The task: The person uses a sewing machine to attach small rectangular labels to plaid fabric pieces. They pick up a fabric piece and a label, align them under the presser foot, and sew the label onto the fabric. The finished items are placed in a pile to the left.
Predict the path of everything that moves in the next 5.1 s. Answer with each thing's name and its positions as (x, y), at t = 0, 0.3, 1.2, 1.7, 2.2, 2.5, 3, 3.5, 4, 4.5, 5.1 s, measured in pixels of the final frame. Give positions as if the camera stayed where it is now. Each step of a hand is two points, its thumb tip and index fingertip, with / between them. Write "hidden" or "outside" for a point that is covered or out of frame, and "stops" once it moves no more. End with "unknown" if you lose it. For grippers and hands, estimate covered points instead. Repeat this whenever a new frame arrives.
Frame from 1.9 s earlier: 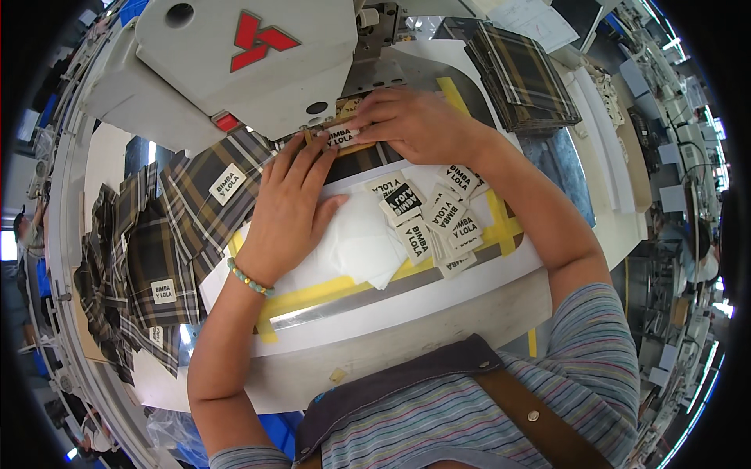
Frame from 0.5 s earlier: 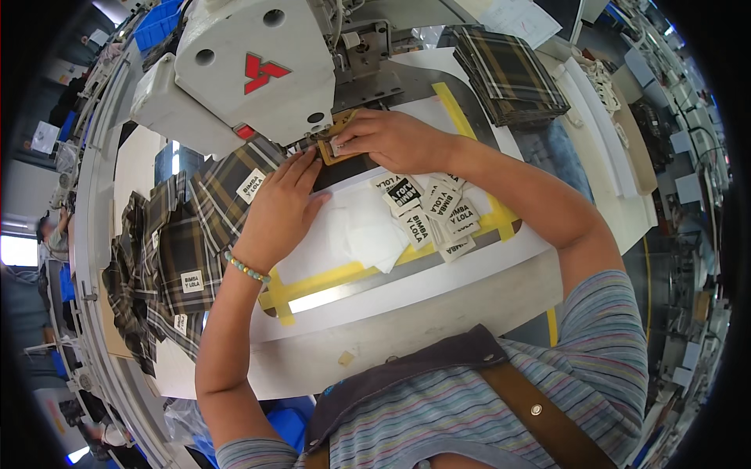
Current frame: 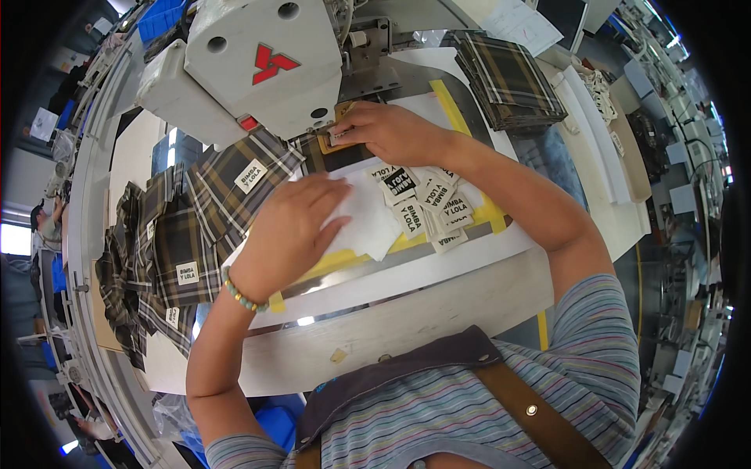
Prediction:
plaid fabric piece: (338, 156) (330, 155) (350, 146) (353, 146) (349, 151) (348, 146) (334, 145) (336, 149) (348, 147) (318, 165) (320, 167)
Bimba y Lola label: (338, 138) (337, 138) (334, 137) (343, 134) (342, 135) (341, 130) (331, 130) (331, 130) (347, 133) (321, 172) (321, 169)
left hand: (342, 224)/(343, 187) (464, 429)/(507, 425) (317, 193)/(329, 168) (327, 170)/(338, 141) (327, 169)/(339, 143) (326, 163)/(336, 137) (293, 168)/(296, 144) (295, 174)/(287, 146) (306, 164)/(296, 157) (284, 217)/(275, 203) (294, 177)/(283, 170)
right hand: (363, 140)/(338, 144) (358, 135)/(335, 137) (427, 92)/(409, 86) (429, 93)/(410, 88) (427, 95)/(410, 89) (429, 97)/(411, 92) (406, 119)/(387, 107) (393, 146)/(382, 130) (395, 155)/(396, 132) (393, 173)/(396, 162) (393, 129)/(398, 126)

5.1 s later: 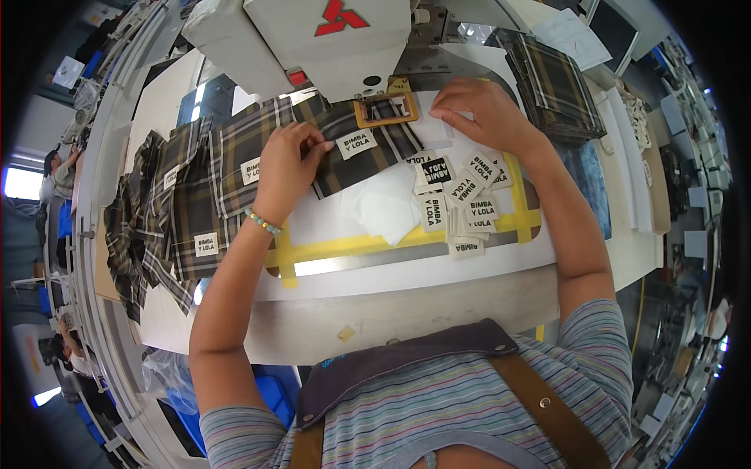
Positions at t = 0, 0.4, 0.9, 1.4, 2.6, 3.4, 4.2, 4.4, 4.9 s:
plaid fabric piece: (356, 141) (355, 132) (356, 130) (354, 123) (315, 127) (279, 136) (270, 135) (281, 130) (275, 124)
Bimba y Lola label: (357, 143) (358, 136) (357, 133) (358, 130) hidden (279, 143) (271, 142) (280, 135) (278, 136)
left hand: (327, 146)/(317, 137) (322, 139)/(304, 127) (321, 133)/(309, 131) (324, 130)/(295, 120) (290, 151)/(293, 117) (243, 152)/(246, 133) (239, 150)/(230, 131) (256, 143)/(239, 113) (292, 156)/(278, 122)
right hand: (437, 116)/(442, 114) (439, 114)/(441, 110) (440, 113)/(443, 109) (443, 111)/(447, 108) (341, 150)/(338, 143) (361, 182)/(360, 179) (414, 161)/(416, 157) (433, 158)/(435, 152) (410, 199)/(407, 186)

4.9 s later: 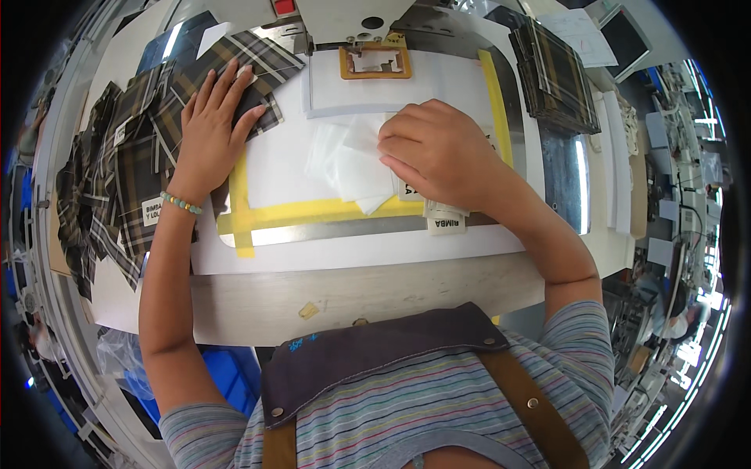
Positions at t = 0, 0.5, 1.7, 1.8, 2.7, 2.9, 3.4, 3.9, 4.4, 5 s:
thin white backing sheet: (364, 147) (392, 108) (373, 91) (373, 90) (381, 79) (379, 68) stops
plaid fabric piece: (560, 76) (560, 76) (560, 76) (560, 76) (560, 76) (560, 76) (559, 70) (558, 67) (553, 54) (454, 70)
left hand: (257, 108)/(246, 69) (364, 128)/(385, 97) (364, 154)/(369, 95) (368, 155)/(370, 95) (386, 151)/(375, 80) (371, 154)/(371, 85) (399, 215)/(421, 147) (391, 185)/(417, 145) (428, 144)/(459, 116) (395, 103)/(405, 95)
right hand: (389, 164)/(388, 149) (406, 121)/(404, 116) (371, 128)/(393, 101) (371, 128)/(393, 101) (387, 119)/(405, 97) (489, 86)/(497, 72) (554, 97)/(552, 92) (552, 86)/(555, 89) (503, 75)/(501, 64) (488, 124)/(485, 115)

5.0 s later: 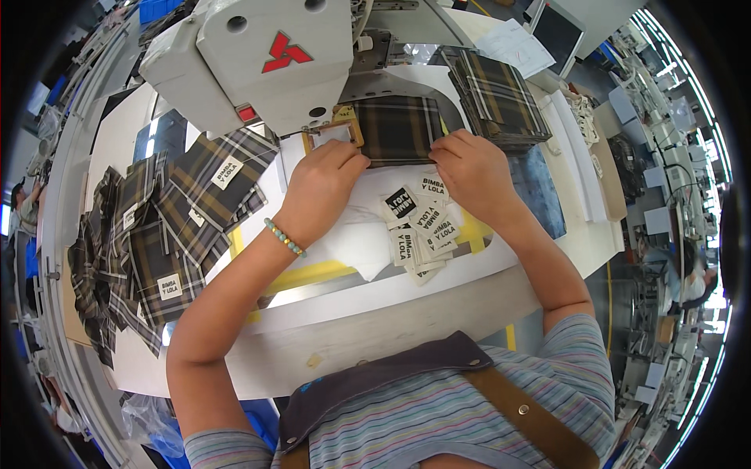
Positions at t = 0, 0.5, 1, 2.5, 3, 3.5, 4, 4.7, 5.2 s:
plaid fabric piece: (397, 129) (328, 147) stops
Bimba y Lola label: hidden hidden hidden hidden (424, 186) (406, 175) (344, 179) (352, 178) (334, 141)
left hand: (355, 170)/(361, 161) (280, 198)/(290, 180) (288, 217)/(296, 185) (284, 222)/(293, 195) (282, 218)/(291, 198) (335, 193)/(343, 184) (330, 178)/(348, 186) (329, 192)/(334, 174) (324, 190)/(326, 164)
right hand: (439, 167)/(434, 160) (390, 165)/(378, 157) (395, 186)/(381, 158) (400, 182)/(389, 161) (407, 194)/(409, 183) (401, 184)/(401, 173) (366, 190)/(370, 189) (362, 166)/(357, 161) (340, 127)/(340, 125)

